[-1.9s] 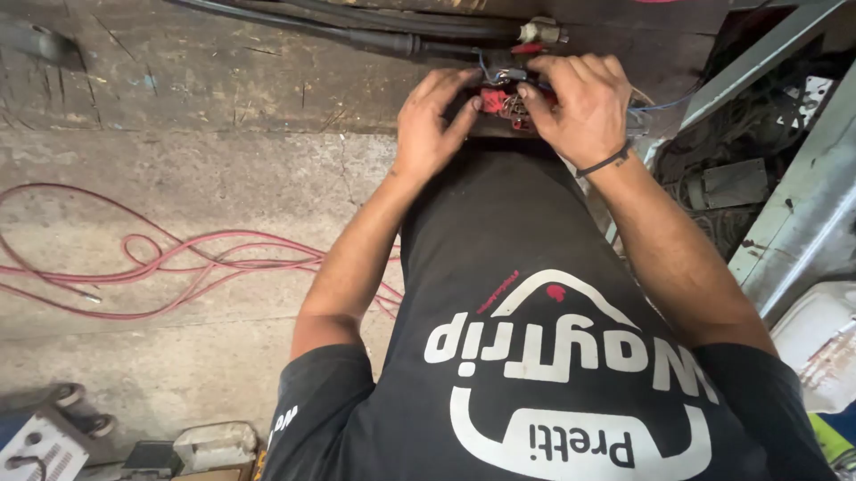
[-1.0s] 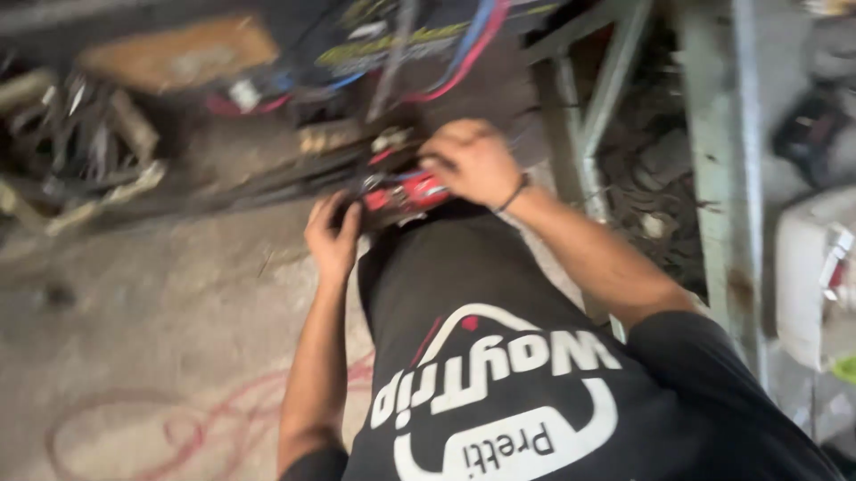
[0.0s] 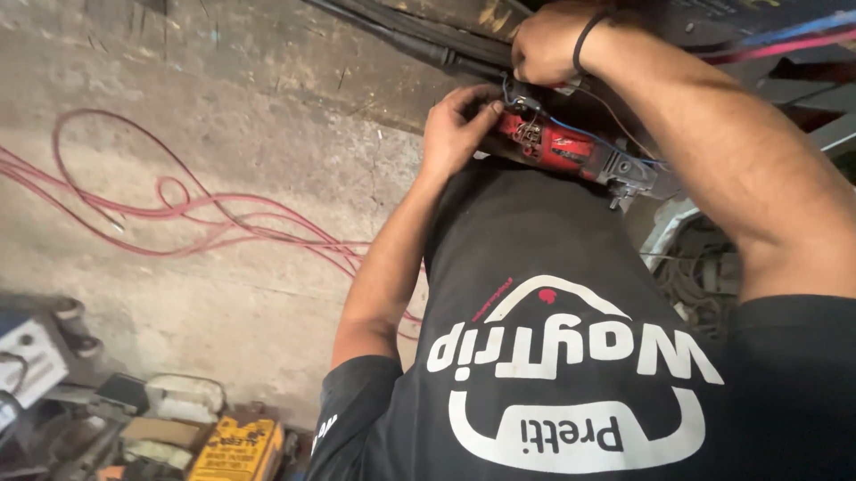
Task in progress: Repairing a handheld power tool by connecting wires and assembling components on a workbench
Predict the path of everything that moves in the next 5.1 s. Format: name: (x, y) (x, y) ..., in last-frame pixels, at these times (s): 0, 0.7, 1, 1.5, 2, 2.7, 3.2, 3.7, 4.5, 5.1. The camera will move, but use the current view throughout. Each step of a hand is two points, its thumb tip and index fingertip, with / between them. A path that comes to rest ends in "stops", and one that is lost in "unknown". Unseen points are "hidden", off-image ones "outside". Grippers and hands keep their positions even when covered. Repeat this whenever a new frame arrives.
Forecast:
red angle grinder: (562, 148) (565, 146) (568, 144) (565, 142) (563, 142) (564, 142) (564, 140) (565, 142) (539, 137) (539, 141)
left hand: (498, 108)/(501, 95) (504, 104)/(501, 96) (506, 105)/(502, 95) (509, 102)/(498, 93) (510, 97)/(497, 87) (512, 96)/(496, 85) (513, 95)/(496, 83) (513, 93)/(494, 83) (501, 95)/(505, 66) (510, 89)/(509, 68)
right hand: (522, 72)/(524, 76) (522, 89)/(529, 92) (521, 93)/(521, 89) (524, 95)/(519, 89) (522, 94)/(521, 86) (518, 93)/(521, 87) (521, 91)/(524, 83) (519, 91)/(522, 87) (542, 122)/(543, 106) (541, 113)/(552, 91)

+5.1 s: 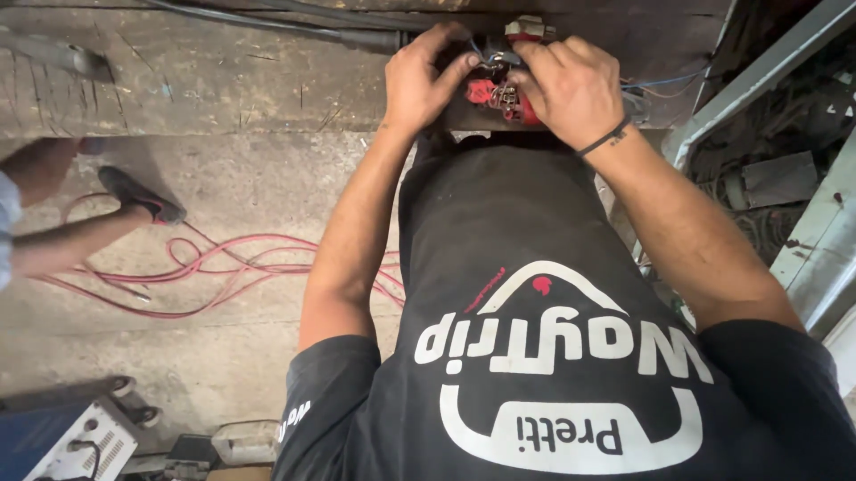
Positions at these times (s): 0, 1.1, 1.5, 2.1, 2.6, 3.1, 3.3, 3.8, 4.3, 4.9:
red angle grinder: (519, 102) (507, 100) (503, 100) (533, 105) (545, 100) (534, 101) (536, 103) (535, 102) (525, 102) (537, 95)
red test probe with brown wire: (524, 39) (524, 39) (524, 39) (524, 39) (519, 42) (511, 45) (515, 45) (519, 48) (518, 48) (556, 38)
black test probe with blue wire: (511, 59) (510, 66) (507, 64) (509, 77) (509, 77) (509, 77) (509, 77) (509, 77) (509, 77) hidden
left hand: (475, 56)/(467, 34) (475, 48)/(465, 32) (473, 50)/(465, 35) (470, 60)/(465, 41) (459, 48)/(455, 36) (476, 56)/(471, 45) (477, 72)/(468, 58) (476, 47)/(453, 53) (499, 67)/(473, 67) (479, 73)/(466, 58)
right hand: (512, 71)/(518, 44) (511, 75)/(530, 65) (508, 72)/(524, 65) (540, 48)/(540, 37) (517, 49)/(510, 31) (517, 50)/(519, 40) (519, 47)/(521, 37) (524, 54)/(533, 37) (525, 50)/(536, 40) (562, 34)/(569, 30)

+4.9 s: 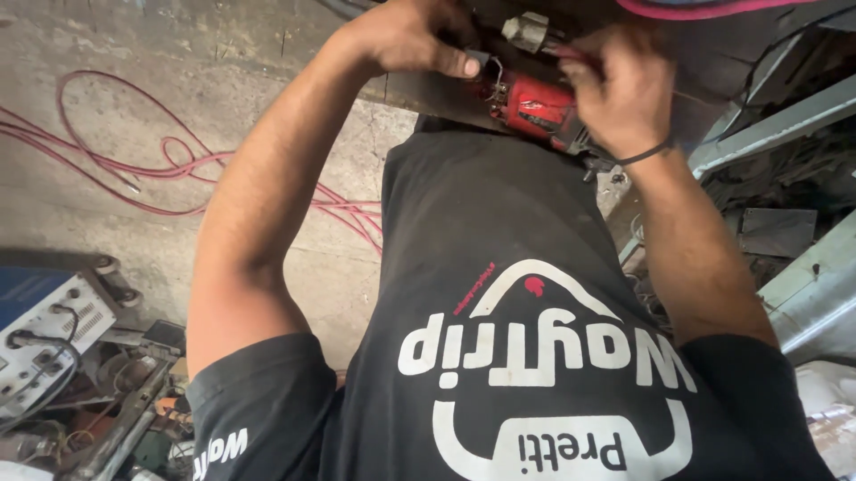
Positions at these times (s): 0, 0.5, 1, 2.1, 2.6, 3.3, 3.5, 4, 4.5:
red angle grinder: (535, 107) (532, 107) (518, 106) (521, 102) (534, 106) (545, 102) stops
red test probe with brown wire: (567, 53) (556, 62) (515, 57) (517, 45) (525, 26) (536, 36) stops
black test probe with blue wire: hidden hidden hidden hidden hidden (571, 48) (570, 55) (574, 55) (547, 78)
left hand: (475, 74)/(471, 49) (463, 75)/(461, 57) (464, 73)/(481, 53) (484, 58)/(486, 39) (499, 31)/(493, 37) (455, 15)/(459, 3) (430, 26)/(435, 10) (403, 52)/(410, 38) (431, 57)/(429, 17)
right hand: (571, 53)/(580, 51) (557, 66)/(566, 57) (521, 61)/(534, 54) (530, 53)/(533, 49) (525, 29)/(538, 25) (568, 70)/(567, 62) (614, 92)/(583, 57) (597, 63)/(579, 43) (559, 86)/(555, 60)

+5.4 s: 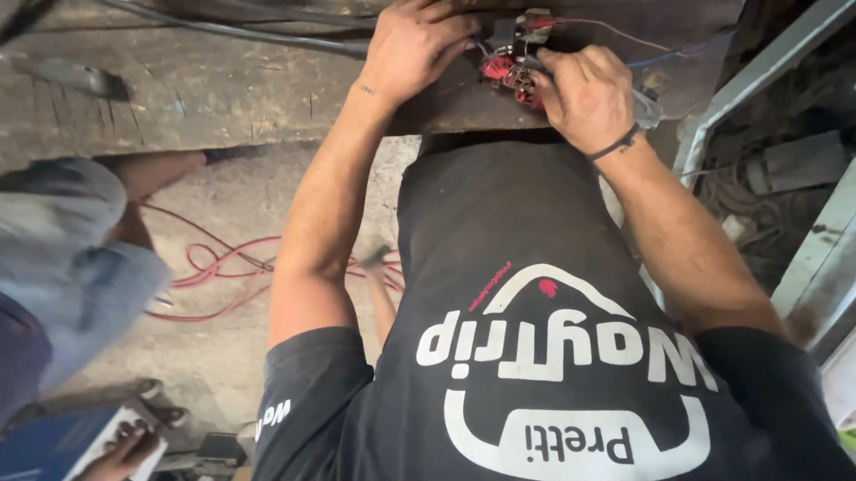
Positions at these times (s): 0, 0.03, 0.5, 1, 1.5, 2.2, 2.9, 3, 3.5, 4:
black test probe with blue wire: (534, 63) (532, 62) (531, 56) (533, 53) (531, 44) (530, 52) stops
left hand: (476, 39)/(477, 22) (476, 39)/(478, 22) (488, 42)/(485, 28) (486, 50)/(478, 40) (489, 51)/(478, 46) (494, 23)/(515, 9) (510, 45)/(523, 24) (513, 49)/(521, 25) (520, 31)/(521, 24) (510, 33)/(515, 20)
right hand: (533, 74)/(546, 58) (533, 73)/(545, 58) (535, 65)/(547, 59) (537, 63)/(544, 49) (534, 52)/(540, 38) (532, 58)/(545, 47) stops

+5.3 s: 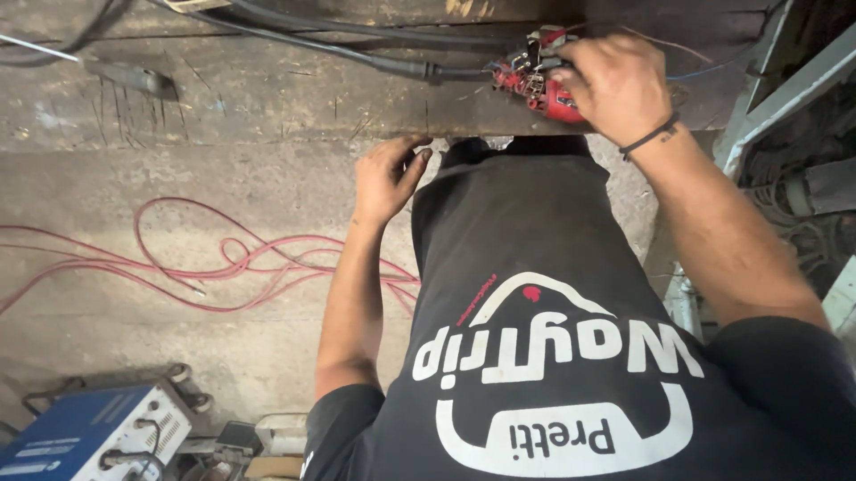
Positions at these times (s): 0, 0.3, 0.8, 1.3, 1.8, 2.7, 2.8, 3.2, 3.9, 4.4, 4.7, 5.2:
red test probe with brown wire: (551, 37) (551, 37) (551, 37) (551, 37) (551, 37) (539, 52) (538, 53) (559, 39) (564, 40) (567, 42) (566, 41) (572, 36)
black test probe with blue wire: (551, 63) (575, 71) (645, 97) (715, 116) (726, 163) (642, 152) (641, 151) (640, 142) (644, 134) (619, 116) (609, 112) (597, 80)
left hand: (428, 153)/(430, 141) (451, 161)/(452, 145) (613, 156)/(617, 109) (696, 116)/(710, 135) (747, 167)/(736, 195) (653, 162)/(647, 190) (653, 161)/(648, 189) (650, 156)/(647, 183) (658, 147)/(664, 170) (637, 126)/(651, 139) (625, 125)/(621, 151) (612, 93)/(608, 106)
right hand: (557, 69)/(565, 58) (581, 79)/(583, 57) (661, 109)/(673, 106) (744, 140)/(743, 131) (664, 73)/(647, 43) (545, 51)/(540, 42) (538, 58)/(540, 46) (559, 43)/(570, 34) (560, 43)/(568, 37) (564, 47)/(573, 38) (563, 43)/(571, 41) (567, 40)/(574, 36)

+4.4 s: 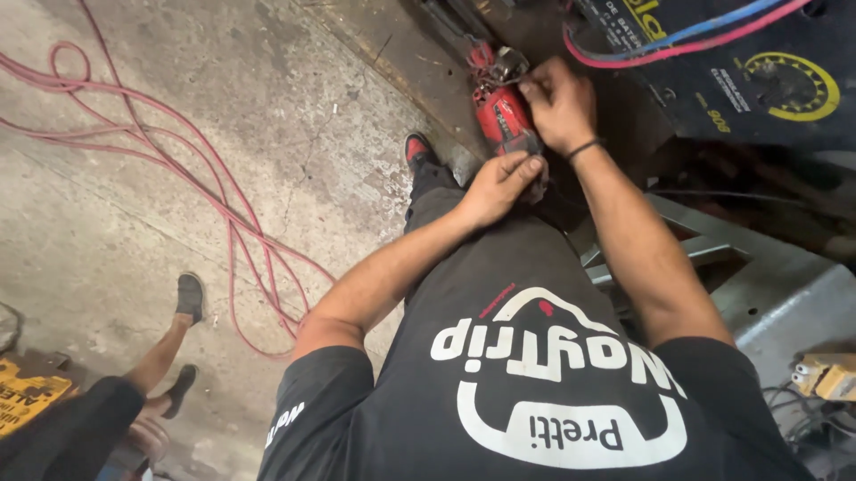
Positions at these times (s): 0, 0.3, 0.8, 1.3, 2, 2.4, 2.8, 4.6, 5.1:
red test probe with brown wire: (530, 80) (528, 82) (534, 82) (528, 83) (560, 82) (627, 175) (639, 187) (717, 262) (722, 268)
black test probe with blue wire: (532, 147) (526, 144) (533, 116) (527, 112) (526, 112) (576, 146) (616, 164) (713, 254) (708, 263)
left hand: (539, 160)/(540, 183) (531, 160)/(516, 182) (537, 131)/(527, 145) (533, 129)/(521, 146) (532, 127)/(514, 147) (592, 160)/(584, 181) (610, 175)/(611, 197) (704, 260)/(713, 279) (713, 275)/(708, 288)
right hand: (525, 84)/(534, 83) (525, 85)/(531, 88) (529, 85)/(535, 86) (524, 90)/(536, 102) (556, 97)/(557, 94) (616, 178)/(621, 171) (614, 190)/(634, 200) unknown

